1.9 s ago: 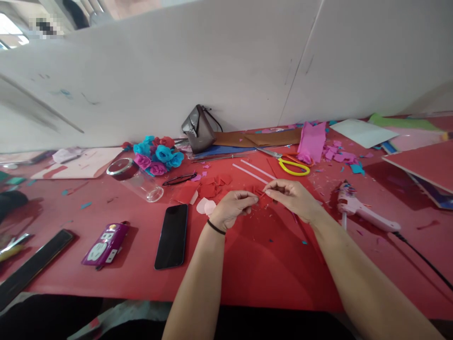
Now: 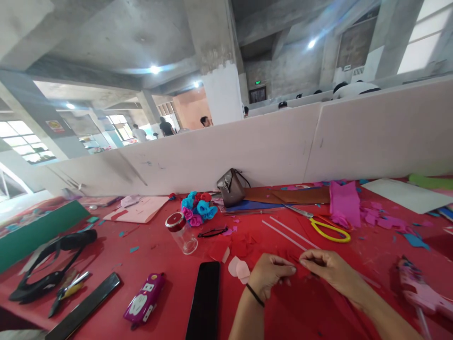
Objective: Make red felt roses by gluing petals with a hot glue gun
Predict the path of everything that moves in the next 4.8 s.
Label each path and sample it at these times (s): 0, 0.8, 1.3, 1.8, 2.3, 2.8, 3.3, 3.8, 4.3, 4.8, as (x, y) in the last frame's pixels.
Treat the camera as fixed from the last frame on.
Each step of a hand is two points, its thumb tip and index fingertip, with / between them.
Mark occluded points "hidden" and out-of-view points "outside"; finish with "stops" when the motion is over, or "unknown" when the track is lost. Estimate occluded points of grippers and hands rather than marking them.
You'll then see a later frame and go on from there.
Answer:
right hand: (298, 261)/(299, 268) (302, 262)/(301, 264) (304, 265)/(302, 266) (304, 264)/(303, 265) (305, 265)/(302, 264) (304, 264)/(301, 262) (305, 263)/(301, 257) (304, 263)/(300, 256) stops

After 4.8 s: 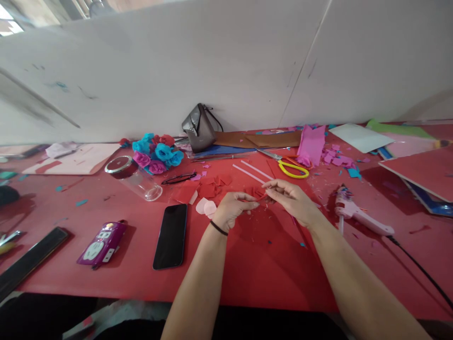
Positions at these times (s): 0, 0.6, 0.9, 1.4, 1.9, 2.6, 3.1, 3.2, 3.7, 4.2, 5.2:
red rose bud on thin stem: (261, 197) (261, 193) (252, 185) (252, 189) (250, 190) (248, 191) (246, 191) (246, 191) (243, 192) (221, 181) (216, 190)
left hand: (261, 206)/(257, 204) (261, 198)/(256, 199) (256, 188)/(252, 191) (256, 193)/(251, 193) (254, 194)/(245, 194) (255, 194)/(244, 196) (249, 192)/(241, 193) (247, 191)/(242, 191) (237, 184)/(234, 187) (222, 179)/(221, 178) (222, 193)/(219, 188)
right hand: (266, 191)/(263, 191) (266, 190)/(266, 183) (247, 202)/(247, 201) (250, 203)/(244, 205) (249, 204)/(244, 203) (248, 206)/(245, 205) (248, 205)/(245, 201) (249, 202)/(247, 201) (251, 201)/(248, 203) (274, 204)/(273, 211) (240, 191)/(239, 192)

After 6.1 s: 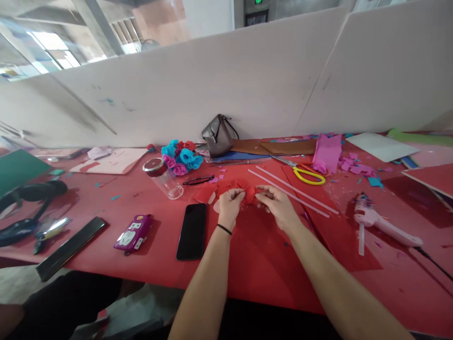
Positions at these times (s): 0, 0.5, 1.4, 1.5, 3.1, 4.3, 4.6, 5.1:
pink hot glue gun: (381, 223) (381, 223) (381, 223) (381, 223) hidden (321, 258) (323, 258) (328, 257)
red rose bud on thin stem: (241, 194) hidden hidden hidden (264, 215) (261, 220) stops
red felt petal: (248, 195) (244, 192) (240, 192) (241, 193) (277, 235) stops
small stack of red felt petals: (253, 195) (252, 195) (267, 194) (266, 194) (274, 199) stops
left hand: (246, 194)/(246, 194) (242, 188)/(238, 189) (242, 196)/(243, 188) (244, 195)/(243, 186) (279, 229)/(277, 230) (274, 231)/(274, 227) stops
right hand: (256, 196)/(256, 190) (256, 193)/(257, 191) (269, 187)/(271, 185) (268, 188)/(270, 185) unknown

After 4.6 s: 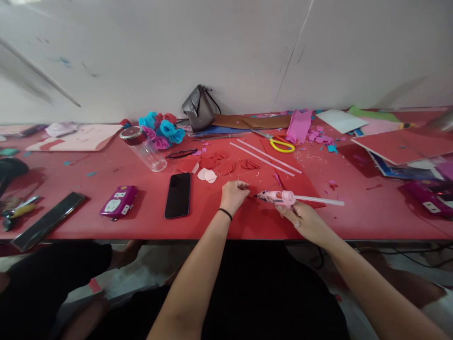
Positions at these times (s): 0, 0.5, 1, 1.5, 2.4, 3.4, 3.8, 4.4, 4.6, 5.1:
pink hot glue gun: (282, 198) (286, 197) (288, 199) (280, 201) (325, 172) stops
red rose bud on thin stem: (240, 184) (240, 184) (240, 184) (240, 185) (232, 177) (240, 155) (243, 155) (247, 155) stops
red felt petal: (251, 193) (252, 192) (253, 193) (251, 192) (241, 185) (255, 148) (258, 150) (251, 150) stops
left hand: (248, 193)/(249, 188) (247, 193)/(249, 188) (247, 192)/(249, 188) (247, 193)/(249, 188) (239, 184)/(239, 180) (241, 148)/(239, 155) (244, 154)/(244, 157) (249, 156)/(243, 157) stops
right hand: (277, 204)/(282, 218) (279, 202)/(286, 217) (281, 207)/(275, 205) (274, 209)/(269, 206) (319, 174)/(322, 172) (255, 143)/(259, 145) (260, 143)/(264, 145) (254, 144)/(254, 151) stops

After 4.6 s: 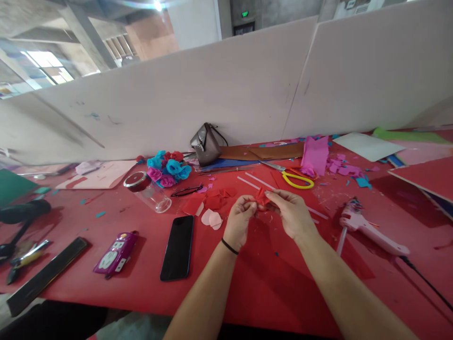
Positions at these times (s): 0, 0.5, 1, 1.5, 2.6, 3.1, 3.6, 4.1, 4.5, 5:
red rose bud on thin stem: (258, 201) (258, 202) (259, 202) (259, 201) (251, 198) (249, 201) (251, 201) (249, 202) (244, 198) (242, 196)
red felt petal: (262, 196) (262, 197) (262, 198) (263, 198) (252, 190) (251, 195) (253, 194) (251, 195) (245, 191) (243, 190)
left hand: (260, 203)/(253, 202) (260, 204)/(256, 203) (258, 205)/(255, 201) (259, 204)/(258, 201) (246, 197)/(244, 193) (248, 200)/(246, 202) (249, 201)/(247, 204) (250, 202)/(249, 203) (243, 197)/(240, 198) (243, 197)/(240, 198)
right hand: (264, 192)/(266, 198) (265, 193)/(266, 197) (264, 192)/(266, 196) (264, 193)/(266, 197) (249, 208)/(248, 207) (248, 212)/(244, 211) (248, 213)/(244, 212) (248, 212)/(242, 211) (254, 203)/(253, 206) (274, 195)/(272, 192)

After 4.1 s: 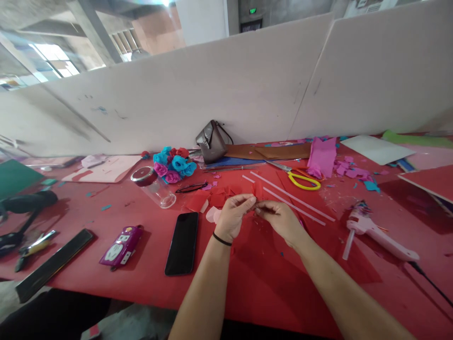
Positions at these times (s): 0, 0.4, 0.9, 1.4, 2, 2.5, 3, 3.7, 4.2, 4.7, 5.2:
red rose bud on thin stem: (256, 200) (251, 196) (249, 194) (250, 199) (250, 200) (250, 200) (251, 202) (251, 201) stops
red felt petal: (258, 194) (252, 190) (250, 188) (250, 192) (250, 194) (249, 193) (251, 196) (250, 196) (251, 195) stops
left hand: (257, 200)/(256, 201) (250, 196)/(247, 196) (250, 195)/(247, 196) (251, 197)/(247, 197) (253, 201)/(245, 201) (253, 200)/(248, 201) (250, 200)/(245, 195) (251, 201)/(245, 199) (251, 199)/(246, 196) stops
right hand: (254, 211)/(248, 209) (261, 202)/(259, 204) (280, 194)/(279, 192) (250, 214)/(246, 214) (251, 215)/(244, 213) (253, 215)/(247, 213) (252, 214)/(247, 214) (254, 217)/(245, 217) stops

